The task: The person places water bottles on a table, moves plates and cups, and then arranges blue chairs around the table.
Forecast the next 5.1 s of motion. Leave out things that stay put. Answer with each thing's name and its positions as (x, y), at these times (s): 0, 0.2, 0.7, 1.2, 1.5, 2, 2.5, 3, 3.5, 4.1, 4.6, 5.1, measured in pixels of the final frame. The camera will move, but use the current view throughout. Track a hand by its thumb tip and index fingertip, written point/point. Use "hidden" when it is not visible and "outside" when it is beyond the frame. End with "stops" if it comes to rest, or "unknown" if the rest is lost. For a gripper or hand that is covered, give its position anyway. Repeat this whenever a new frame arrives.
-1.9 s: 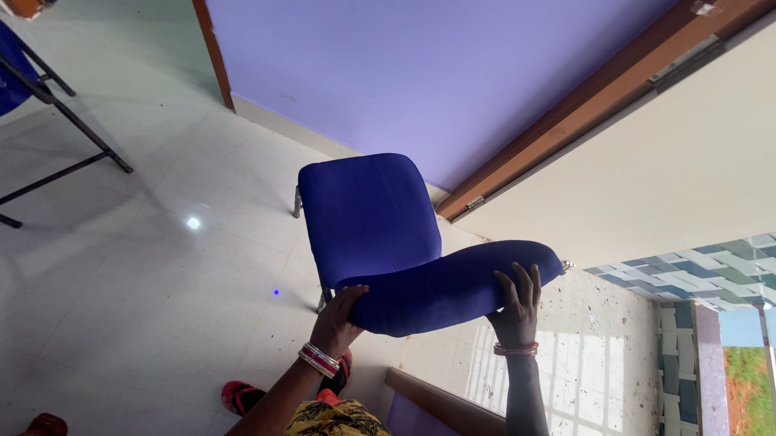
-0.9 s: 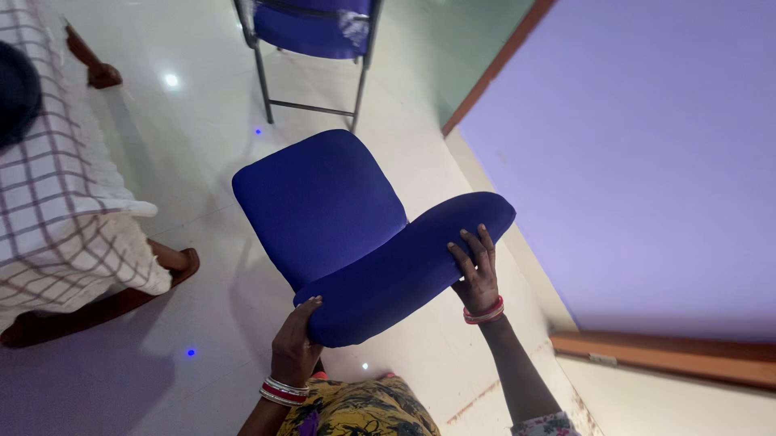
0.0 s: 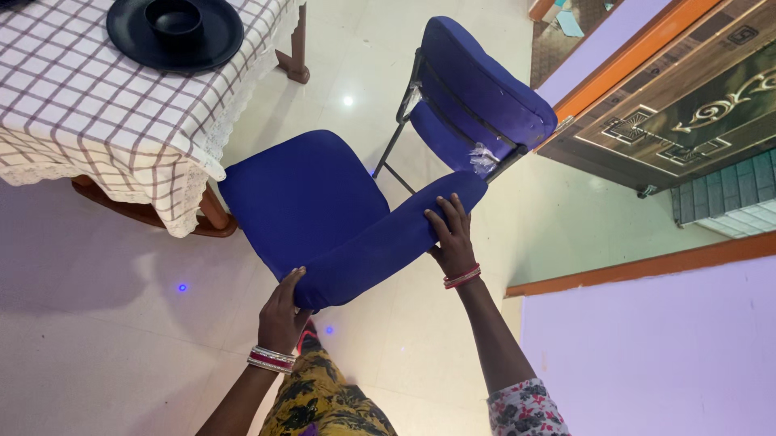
blue padded chair: (330, 228) (335, 214) (338, 196) (336, 185) (342, 184) (335, 190) stops
blue padded chair: (473, 109) (473, 109) (473, 109) (473, 109) (473, 109) (473, 109) (469, 109) (472, 81) (475, 65) (471, 65) (438, 51) (408, 39)
left hand: (316, 305)/(301, 269) (336, 286)/(320, 252) (366, 256)/(346, 224) (386, 234)/(363, 205) (423, 215)/(391, 188) (507, 160)/(497, 128) (467, 100)/(471, 62) (485, 78)/(483, 44) (511, 58)/(507, 25) (519, 49)/(511, 28) (515, 38)/(504, 17) (501, 2)/outside
right hand: (420, 245)/(427, 210) (429, 218)/(433, 184) (439, 176)/(437, 146) (439, 153)/(437, 126) (447, 160)/(442, 124) (504, 144)/(521, 110) (519, 133)/(527, 102) (538, 95)/(543, 65) (565, 65)/(569, 38) (567, 39)/(567, 23) outside outside

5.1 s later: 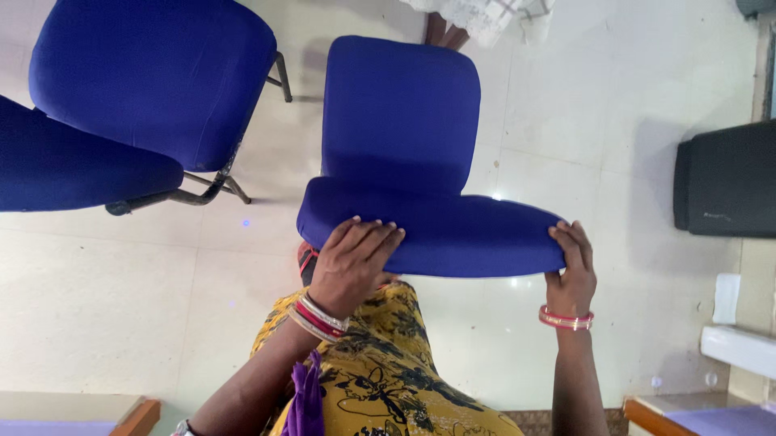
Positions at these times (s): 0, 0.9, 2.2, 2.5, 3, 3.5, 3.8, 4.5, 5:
blue padded chair: (406, 170) (429, 160) (439, 161) (433, 159) (453, 150) (447, 145) (445, 148) (451, 145) (458, 139)
left hand: (397, 277)/(399, 228) (393, 244)/(401, 194) (495, 221)/(447, 237) (498, 221)/(452, 236) (513, 215)/(473, 232) (531, 206)/(508, 241) (529, 203)/(505, 239) (528, 203)/(508, 234) (535, 196)/(509, 221)
right hand: (545, 256)/(550, 230) (522, 248)/(543, 224) (556, 257)/(523, 212) (556, 253)/(527, 210) (566, 239)/(545, 198) (555, 224)/(535, 190) (550, 221)/(532, 187) (553, 220)/(536, 183) (545, 168)/(522, 127)

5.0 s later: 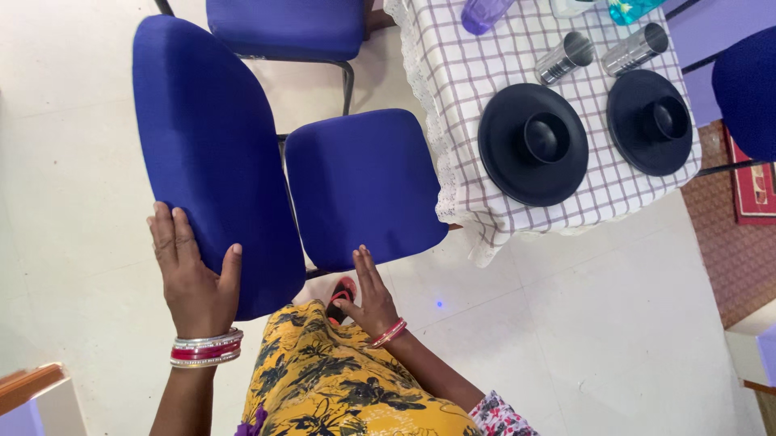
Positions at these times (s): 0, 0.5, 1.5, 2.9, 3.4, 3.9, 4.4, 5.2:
blue padded chair: (285, 27) (285, 27) (285, 27) outside outside outside outside outside
blue padded chair: (303, 184) (309, 190) (343, 210) (338, 204) stops
left hand: (238, 248)/(176, 211) (216, 213)/(166, 160) (171, 109)/(195, 46) outside outside outside outside outside
right hand: (332, 305)/(354, 250) (232, 311)/(258, 230) (194, 185)/(245, 157) outside outside outside outside outside

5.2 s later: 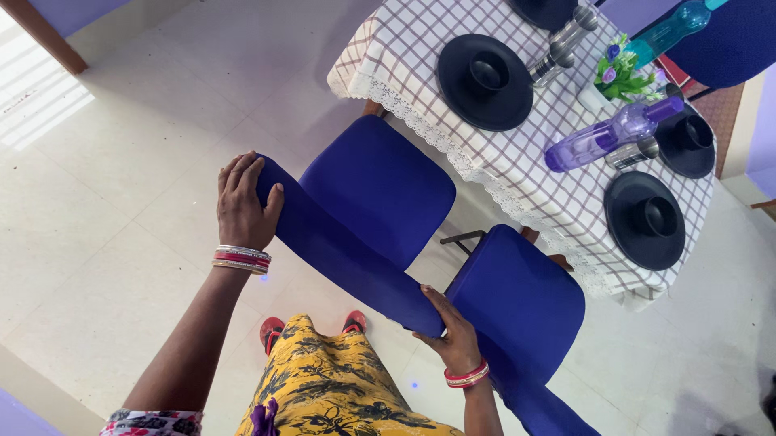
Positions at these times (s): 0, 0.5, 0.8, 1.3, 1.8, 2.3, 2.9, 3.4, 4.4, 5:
left hand: (277, 186)/(259, 159) (293, 203)/(271, 169) (289, 201)/(278, 173) (294, 202)/(276, 172) (281, 195)/(271, 170) (283, 195)/(270, 168) (280, 193)/(271, 168) (410, 317)/(411, 281) (508, 414)/(530, 381) (510, 413)/(532, 378)
right hand: (409, 338)/(425, 287) (407, 334)/(433, 289) (407, 330)/(431, 288) (406, 330)/(431, 286) (397, 330)/(423, 289) (396, 329)/(424, 287) (397, 328)/(425, 288) (453, 385)/(482, 349) outside/(586, 434) outside/(590, 433)

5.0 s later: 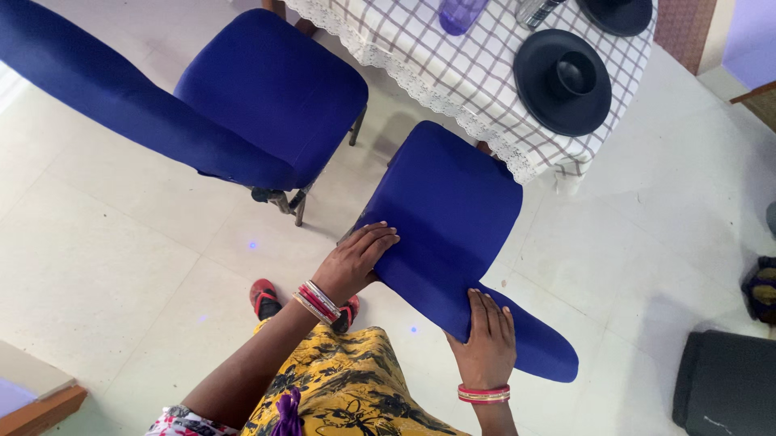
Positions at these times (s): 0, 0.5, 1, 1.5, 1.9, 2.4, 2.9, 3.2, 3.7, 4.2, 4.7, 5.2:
blue padded chair: (236, 115) (236, 115) (240, 122) (246, 121) (258, 126) stops
blue padded chair: (446, 242) (444, 241) (444, 241) (444, 241) (444, 241) (435, 246) (430, 234) (431, 234) (421, 249) stops
left hand: (382, 279)/(396, 235) (348, 259)/(351, 214) (72, 74)/outside (76, 77)/outside (312, 231)/(272, 187) (421, 290)/(396, 255) (509, 341)/(467, 323) (524, 345)/(488, 335) (563, 306)/(533, 313) (584, 170)/(558, 155) (562, 137)/(537, 132) (551, 132)/(528, 129)
right hand: (439, 328)/(474, 292) (379, 307)/(412, 256) (250, 204)/(277, 148) (261, 199)/(287, 151) (368, 286)/(380, 229) (495, 358)/(482, 298) (528, 373)/(509, 308) (530, 378)/(524, 313) (612, 294)/(592, 253) (624, 141)/(621, 118) (593, 80)/(592, 59) (579, 75)/(576, 52)

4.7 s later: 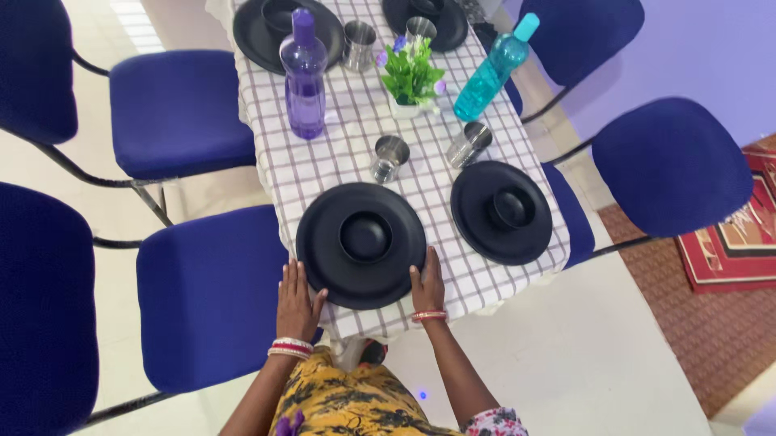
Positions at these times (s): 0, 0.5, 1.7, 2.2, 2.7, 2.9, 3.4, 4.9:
left hand: (326, 290)/(299, 262) (329, 280)/(300, 255) (321, 271)/(296, 247) (321, 273)/(294, 248) (321, 272)/(297, 248) (320, 272)/(297, 248) (323, 273)/(298, 248) (460, 256)/(444, 228)
right hand: (411, 264)/(431, 246) (411, 252)/(423, 231) (410, 255)/(422, 232) (409, 256)/(421, 233) (409, 257)/(421, 232) (408, 257)/(421, 233) (410, 257)/(422, 232) (492, 246)/(499, 222)

